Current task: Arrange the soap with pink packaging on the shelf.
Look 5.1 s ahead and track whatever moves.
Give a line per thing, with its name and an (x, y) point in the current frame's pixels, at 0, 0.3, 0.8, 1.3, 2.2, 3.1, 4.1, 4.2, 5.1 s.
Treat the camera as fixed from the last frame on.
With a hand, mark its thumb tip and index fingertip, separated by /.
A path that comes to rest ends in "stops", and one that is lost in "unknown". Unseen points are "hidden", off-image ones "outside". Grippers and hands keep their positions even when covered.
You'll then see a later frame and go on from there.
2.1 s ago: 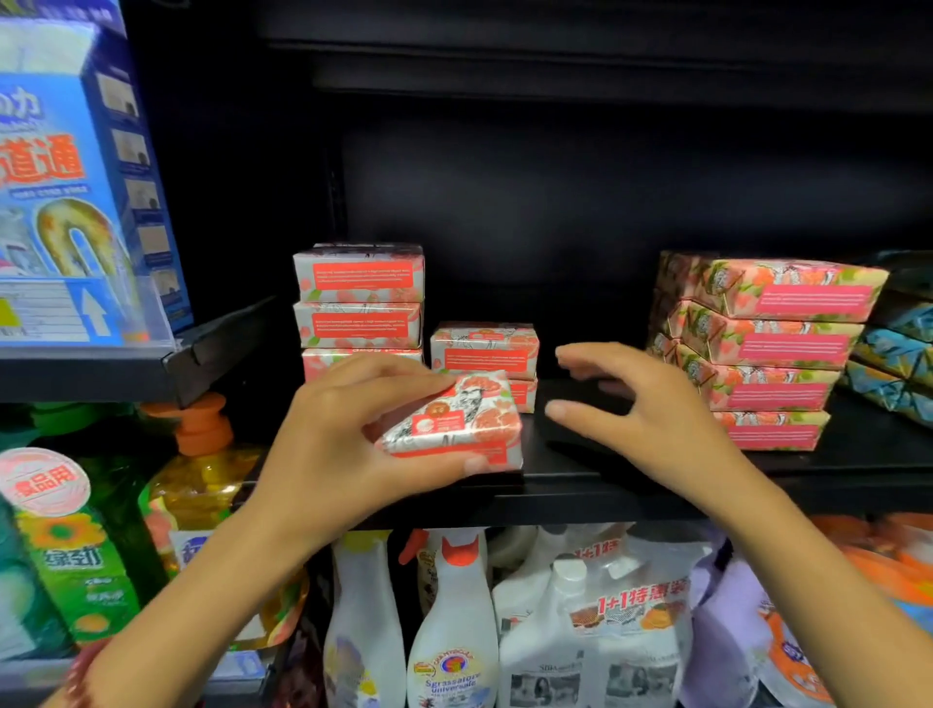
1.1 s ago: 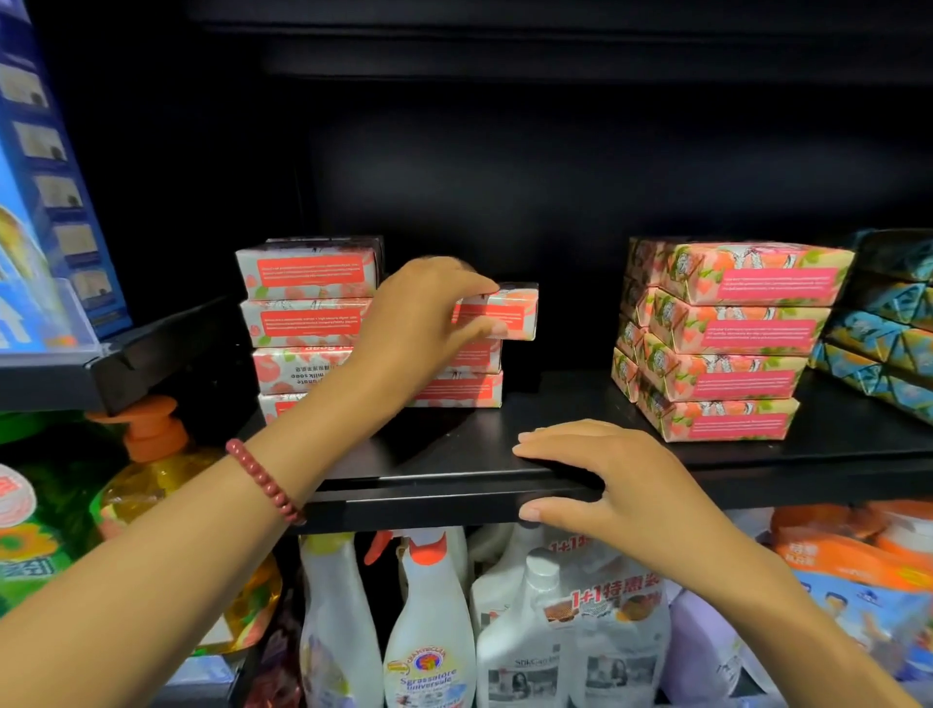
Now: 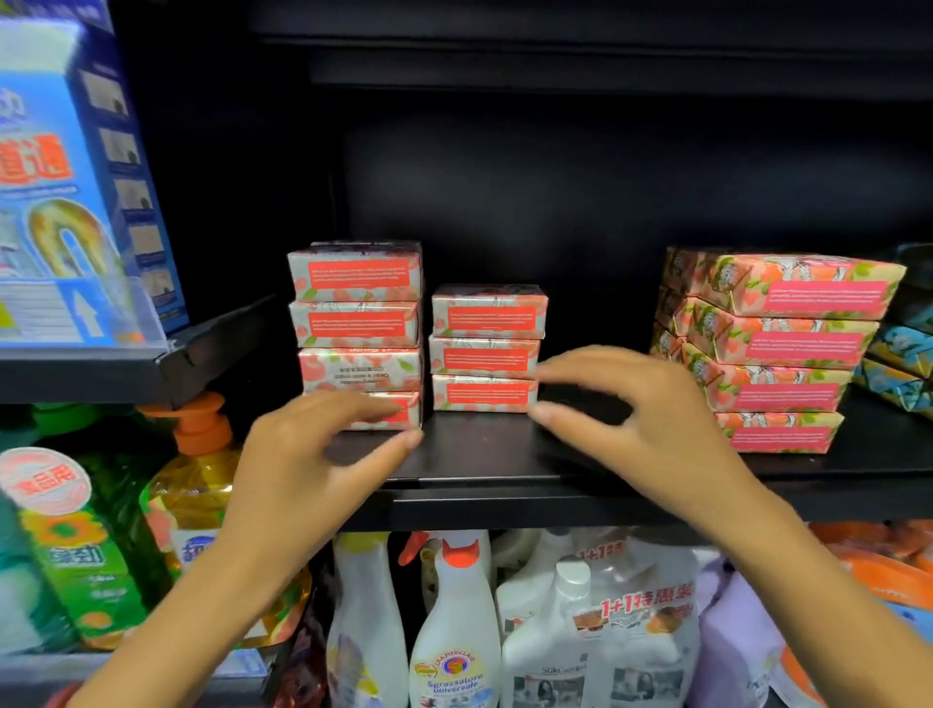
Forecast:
white and coral wrapped soap bar: (356, 273) (356, 273) (347, 275) (499, 275) (537, 274) (500, 273) (490, 268) stops
white and coral wrapped soap bar: (356, 323) (356, 323) (356, 323) (362, 318) (370, 333) (413, 422) (494, 429) (492, 426) (492, 405)
left hand: (423, 438)/(404, 412) (390, 471)/(383, 467) (385, 469)/(382, 468) (397, 340)/(367, 277) (402, 355)/(352, 286) (444, 457)/(402, 369) (534, 455)/(485, 387) (527, 453)/(490, 387) (503, 417)/(489, 378)
right hand: (528, 409)/(521, 372) (372, 293)/(391, 224) (333, 306)/(365, 259) (468, 307)/(505, 243) (510, 301)/(539, 241) (518, 284)/(554, 246) (575, 476)/(564, 414) (563, 500)/(556, 438) (565, 513)/(558, 441)

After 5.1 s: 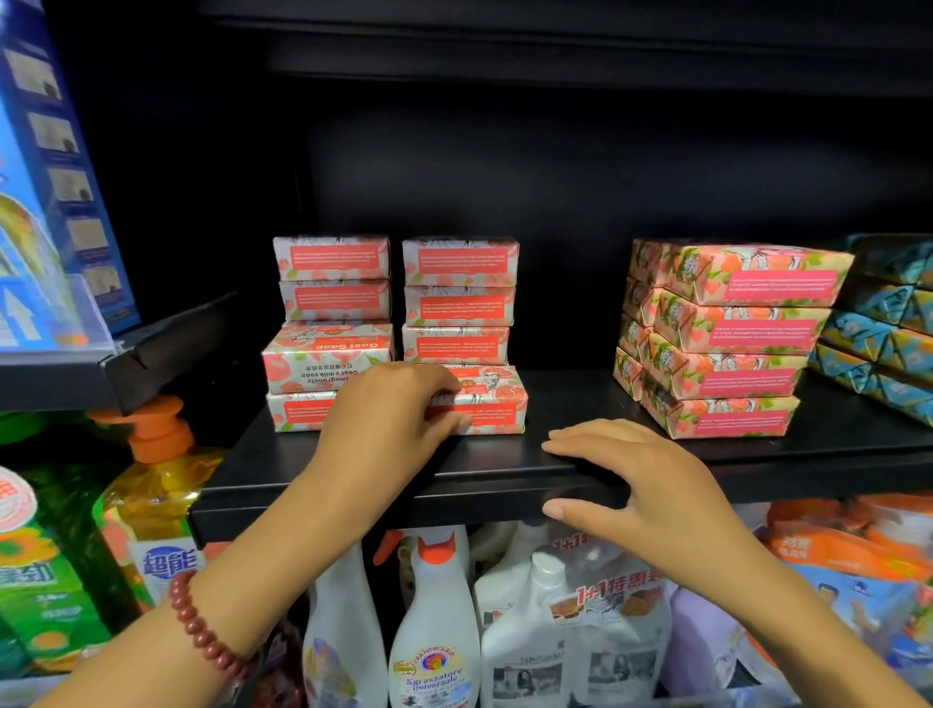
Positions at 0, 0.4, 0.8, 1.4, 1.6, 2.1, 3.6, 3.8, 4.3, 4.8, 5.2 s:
white and coral soap bar with black lettering: (328, 358) (328, 358) (328, 358) (321, 362) (349, 347) (532, 365) (452, 372) stops
white and coral wrapped soap bar: (309, 412) (309, 412) (309, 412) (309, 412) (309, 412) (340, 400) (442, 315) (470, 321) stops
left hand: (476, 412)/(462, 373) (458, 433)/(429, 397) (365, 510)/(353, 473) (359, 510)/(352, 474) (356, 498)/(351, 464) (372, 428)/(347, 369) (476, 352)/(447, 270) (493, 342)/(469, 278) (465, 335)/(448, 296) (456, 337)/(435, 292) (353, 463)/(339, 450)
right hand: (539, 504)/(531, 434) (535, 470)/(526, 414) (341, 358)/(347, 307) (304, 387)/(329, 345) (324, 379)/(355, 302) (503, 404)/(532, 327) (510, 420)/(507, 365) (521, 485)/(508, 414) (522, 498)/(515, 436) (524, 498)/(516, 437) (445, 397)/(447, 361)

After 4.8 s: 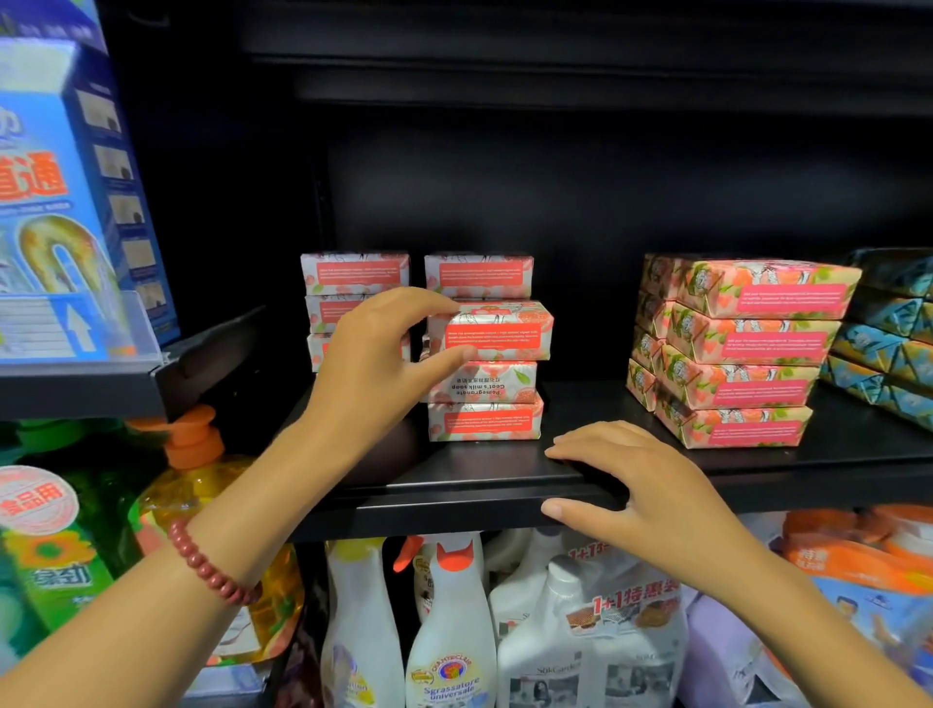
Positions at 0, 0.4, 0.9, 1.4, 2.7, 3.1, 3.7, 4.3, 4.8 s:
white and coral wrapped soap bar: (354, 272) (354, 272) (354, 272) (352, 276) (638, 292) (549, 269) (489, 289) stops
white and coral wrapped soap bar: (332, 314) (332, 314) (332, 314) (332, 314) (370, 317) (349, 361) (383, 426) (490, 444) (496, 449)
left hand: (476, 349)/(455, 305) (378, 470)/(363, 457) (357, 473)/(348, 461) (356, 472)/(348, 459) (370, 349)/(355, 297) (354, 385)/(327, 346) (404, 450)/(377, 396) (497, 489)/(474, 426) (500, 479)/(497, 433)
right hand: (543, 505)/(534, 446) (469, 406)/(470, 371) (318, 280)/(333, 246) (347, 289)/(340, 243) (613, 323)/(637, 270) (534, 291)/(550, 240) (472, 309)/(480, 257) (554, 454)/(544, 403) (575, 507)/(560, 442)

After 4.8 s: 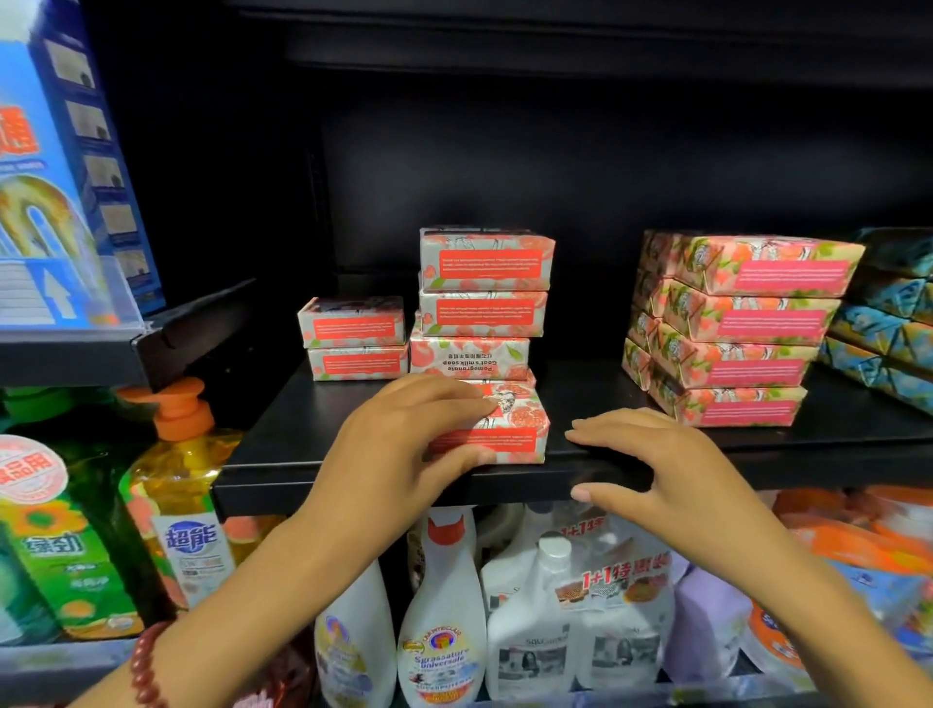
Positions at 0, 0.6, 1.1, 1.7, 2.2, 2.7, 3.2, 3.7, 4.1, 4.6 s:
white and coral wrapped soap bar: (485, 423) (483, 403) (476, 408) stops
white and coral wrapped soap bar: (351, 321) (351, 321) (351, 321) (349, 323) (342, 325) (394, 286) (565, 332) (548, 340) (478, 352) (470, 362)
white and coral wrapped soap bar: (357, 362) (357, 362) (357, 362) (357, 362) (357, 362) (357, 362) (369, 357) (363, 385) (343, 425) (338, 390)
left hand: (489, 454)/(489, 409) (488, 430)/(487, 380) (397, 459)/(372, 405) (356, 479)/(351, 436) (354, 486)/(348, 442) (354, 457)/(351, 418) (391, 386)/(386, 334) (389, 410)/(357, 347) (375, 472)/(343, 376) (376, 447)/(334, 333)
right hand: (565, 483)/(552, 419) (565, 483)/(554, 421) (496, 405)/(488, 377) (354, 351)/(354, 316) (343, 336)/(340, 305) (390, 309)/(401, 251) (564, 359)/(573, 300) (549, 368)/(556, 307) (489, 382)/(485, 327) (476, 391)/(469, 341)

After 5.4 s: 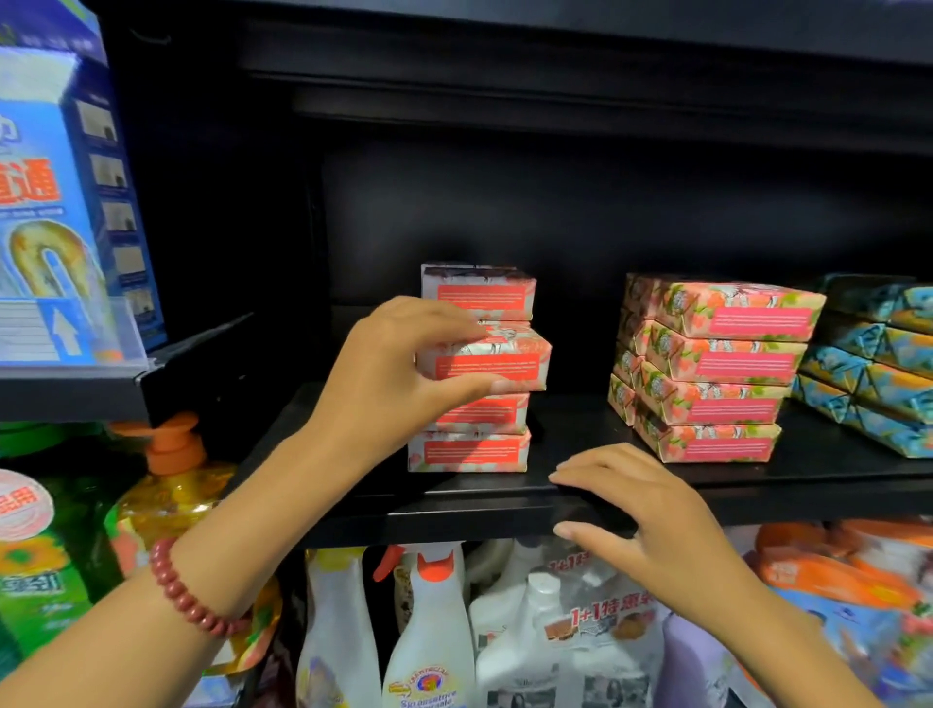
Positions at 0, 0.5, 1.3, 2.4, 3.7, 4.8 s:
pink floral wrapped soap bar: (741, 311) (741, 311) (695, 310) (688, 399) (667, 436) (584, 425)
left hand: (506, 381)/(485, 324) (481, 372)/(471, 321) (670, 486)/(628, 482) (723, 437)/(683, 379) (723, 478)/(658, 403) (558, 455)/(575, 449)
right hand: (553, 527)/(545, 478) (561, 525)/(549, 475) (722, 357)/(735, 289) (758, 440)/(756, 358) (703, 444)/(723, 399) (687, 520)/(689, 481)

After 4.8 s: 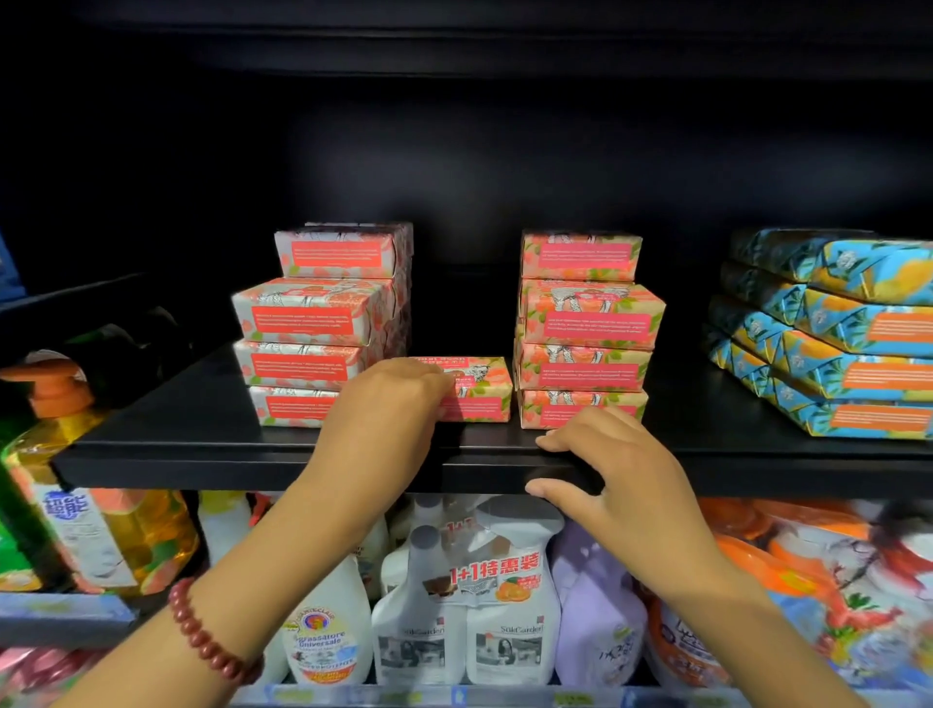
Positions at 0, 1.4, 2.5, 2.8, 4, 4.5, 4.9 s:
pink floral wrapped soap bar: (455, 388) (480, 387) stops
pink floral wrapped soap bar: (592, 314) (580, 341) (528, 379) (512, 369) (469, 345) (464, 319) (463, 333)
left hand: (414, 416)/(432, 411) (482, 366)/(479, 360) (515, 437)/(499, 337) (518, 419)/(488, 303) (481, 378)/(439, 290) (454, 375)/(421, 302) (470, 352)/(435, 303)
right hand: (526, 486)/(540, 448) (598, 367)/(600, 311) (589, 401)/(568, 343) (541, 436)/(567, 275) (509, 461)/(531, 355) (514, 479)/(512, 434) (518, 477)/(511, 437)

